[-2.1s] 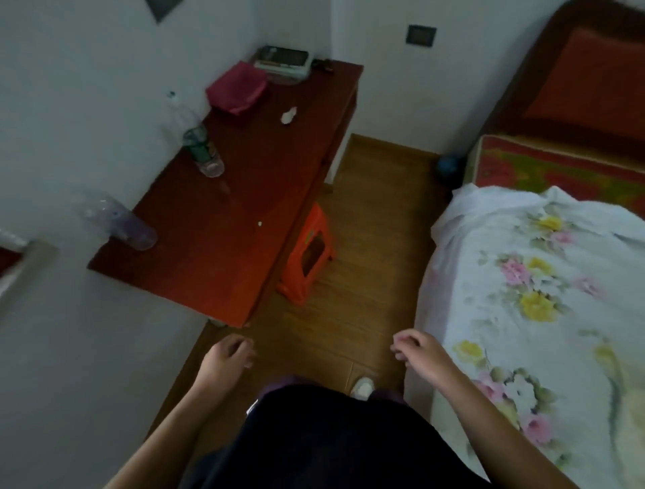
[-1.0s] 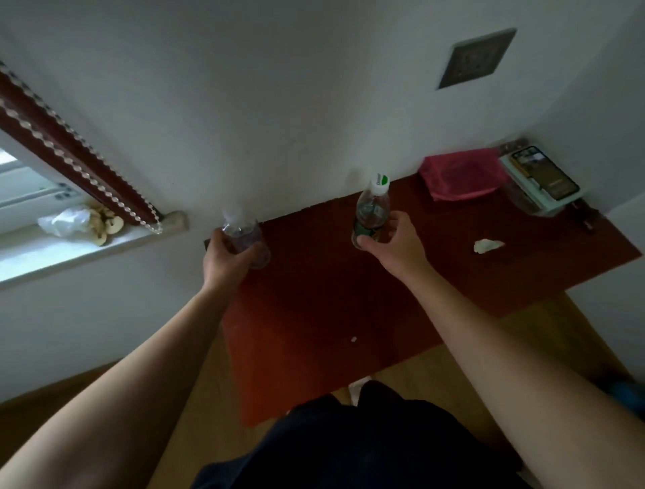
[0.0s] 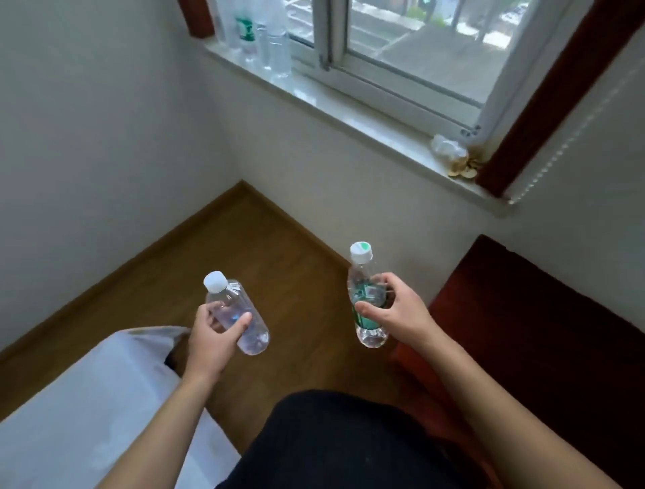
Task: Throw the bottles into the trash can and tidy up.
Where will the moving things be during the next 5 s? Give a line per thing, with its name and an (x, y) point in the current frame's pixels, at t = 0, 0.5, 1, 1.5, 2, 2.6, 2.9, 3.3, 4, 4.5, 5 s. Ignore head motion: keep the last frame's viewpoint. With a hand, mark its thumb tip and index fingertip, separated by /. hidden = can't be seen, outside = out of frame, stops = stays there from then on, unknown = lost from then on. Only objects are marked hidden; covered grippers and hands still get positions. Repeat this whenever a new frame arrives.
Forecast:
clear bottle with pale blue label: (237, 315) (132, 373) (72, 327) (3, 351) outside outside outside outside outside outside outside
clear bottle with green label: (368, 297) (279, 298) (235, 240) (100, 210) (65, 193) outside outside outside outside outside outside
left hand: (250, 316)/(228, 303) (131, 366)/(109, 366) (73, 309)/(52, 320) outside outside outside outside outside outside outside unknown
right hand: (355, 305)/(368, 282) (248, 303)/(270, 286) (212, 240)/(223, 228) (77, 210)/(88, 201) (38, 192)/(48, 185) outside outside outside outside outside outside

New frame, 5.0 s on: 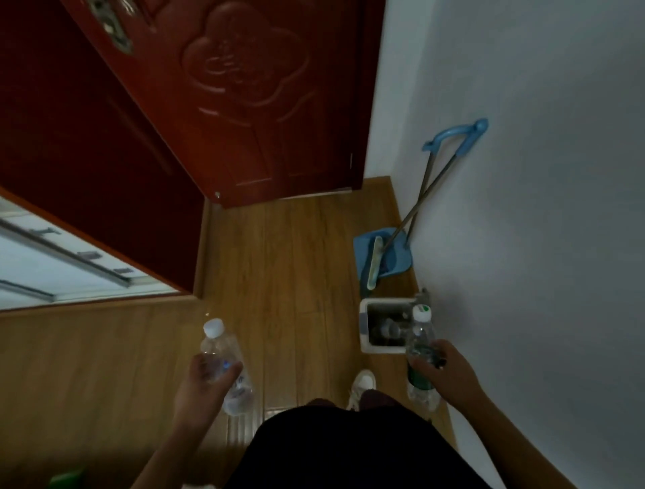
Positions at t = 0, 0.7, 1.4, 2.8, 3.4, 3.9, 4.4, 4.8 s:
clear bottle with pale blue label: (226, 368) (319, 227) (372, 290) (374, 316) stops
clear bottle with green label: (422, 358) (413, 266) (403, 314) (392, 325) (398, 326) (399, 322) (391, 318) (393, 317)
left hand: (244, 366)/(224, 363) (327, 212)/(324, 203) (382, 283)/(389, 271) (386, 304)/(384, 300) (364, 285)/(361, 285) (366, 281)/(363, 281) (357, 284)/(353, 284) (359, 283)/(356, 283)
right hand: (409, 362)/(423, 350) (401, 262)/(420, 272) (397, 308)/(408, 321) (401, 319)/(404, 324) (408, 324)/(410, 327) (405, 321)/(418, 322) (398, 315)/(410, 313) (399, 314)/(410, 315)

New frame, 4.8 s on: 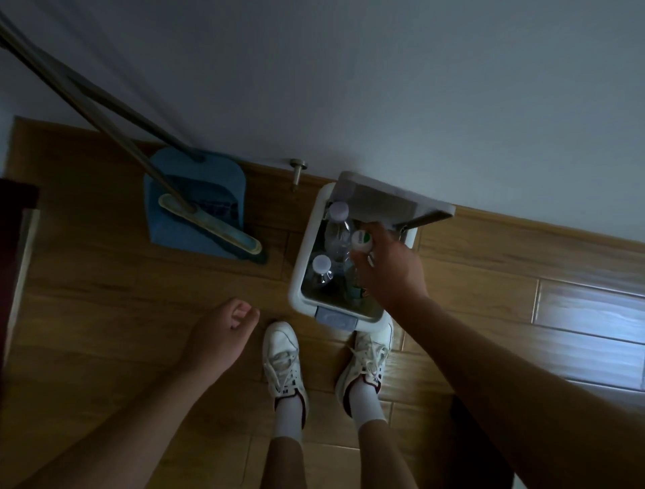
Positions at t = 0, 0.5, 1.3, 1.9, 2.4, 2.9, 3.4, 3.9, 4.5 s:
clear bottle with green label: (358, 266) (369, 255) (355, 283) (355, 283) (355, 283) (355, 283) (344, 266) (367, 268) (366, 279)
clear bottle with lavender cap: (339, 235) (339, 235) (339, 235) (339, 235) (339, 235) (339, 235) (339, 235) (339, 235) (341, 256)
gray trash can lid: (391, 201) (391, 201) (389, 202) (363, 247) (397, 212) stops
left hand: (257, 305)/(254, 306) (266, 307)/(262, 308) (250, 302)/(247, 304) (226, 331)/(226, 336) (225, 354)/(224, 353) (240, 355)/(238, 353) (235, 306)/(235, 307) (226, 297)/(225, 300) (217, 307)/(217, 310)
right hand: (355, 250)/(361, 226) (373, 231)/(382, 217) (405, 230)/(403, 203) (360, 303)/(361, 270) (392, 306)/(391, 271) (388, 300)/(387, 279) (314, 249)/(349, 215) (360, 244)/(372, 222) (354, 235)/(366, 237)

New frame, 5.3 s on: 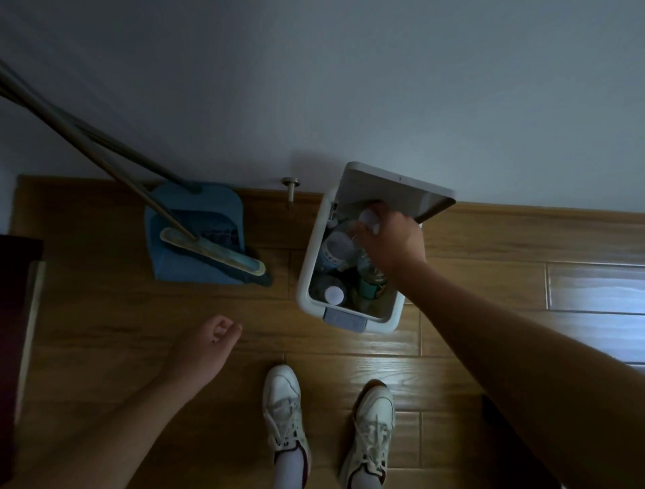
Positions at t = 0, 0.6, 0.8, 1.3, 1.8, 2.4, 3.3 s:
clear bottle with green label: (372, 276) (374, 274) (375, 273) (377, 271) (368, 287) (377, 301) hidden
clear bottle with lavender cap: (345, 243) (341, 249) (329, 259) (343, 253) (343, 253) (343, 253) hidden
gray trash can lid: (393, 194) (393, 194) (393, 194) (393, 194) (393, 194) (393, 194) (360, 258)
left hand: (240, 319)/(237, 324) (249, 315)/(247, 320) (238, 316)/(237, 321) (236, 313)/(234, 318) (243, 323)/(241, 328) (237, 336)/(235, 343) (223, 374)/(223, 384)
right hand: (359, 221)/(367, 223) (342, 234)/(347, 240) (330, 233)/(331, 234) (380, 256)/(386, 243) (353, 289)/(361, 269) (375, 267)/(370, 247) (347, 365)/(351, 308)

